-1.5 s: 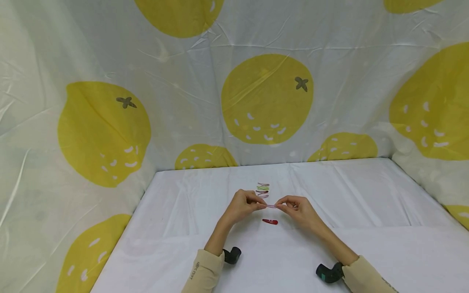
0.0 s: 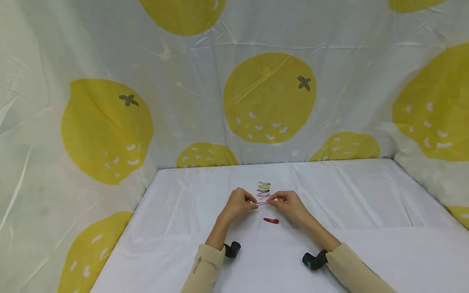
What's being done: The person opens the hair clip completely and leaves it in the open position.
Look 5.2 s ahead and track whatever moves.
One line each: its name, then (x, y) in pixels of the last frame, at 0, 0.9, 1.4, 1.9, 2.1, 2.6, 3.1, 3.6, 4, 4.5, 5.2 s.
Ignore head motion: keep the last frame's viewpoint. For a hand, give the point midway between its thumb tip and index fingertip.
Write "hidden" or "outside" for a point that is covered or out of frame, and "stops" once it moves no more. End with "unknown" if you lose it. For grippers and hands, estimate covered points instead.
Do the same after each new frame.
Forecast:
red hair clip: (272, 221) (272, 221) (272, 221) (272, 221) (271, 220) (273, 219) (273, 221) (272, 220) (269, 214) (270, 211) (269, 208)
left hand: (253, 206) (253, 200) (253, 200) (258, 217) (258, 218) (261, 224) (264, 226) (262, 225) (257, 216) (260, 213) (259, 209)
right hand: (264, 203) (265, 199) (265, 198) (270, 220) (270, 223) (270, 222) (271, 221) (271, 223) (269, 218) (270, 214) (270, 212)

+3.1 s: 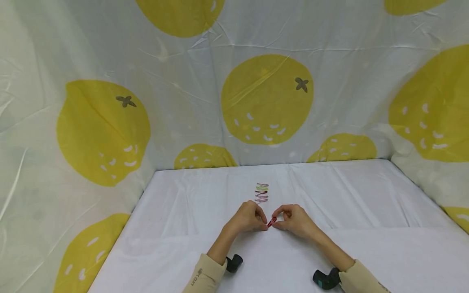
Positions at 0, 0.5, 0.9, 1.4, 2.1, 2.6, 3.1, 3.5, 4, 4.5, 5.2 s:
red hair clip: (271, 222) (270, 221) (267, 215) (267, 212) (267, 210) (267, 211) (267, 213) (267, 211) (266, 207) stops
left hand: (262, 228) (260, 226) (255, 217) (258, 214) (257, 211) (257, 212) (257, 215) (259, 212) (257, 207) stops
right hand: (269, 223) (269, 224) (267, 220) (268, 215) (267, 213) (267, 215) (266, 216) (267, 215) (266, 210) stops

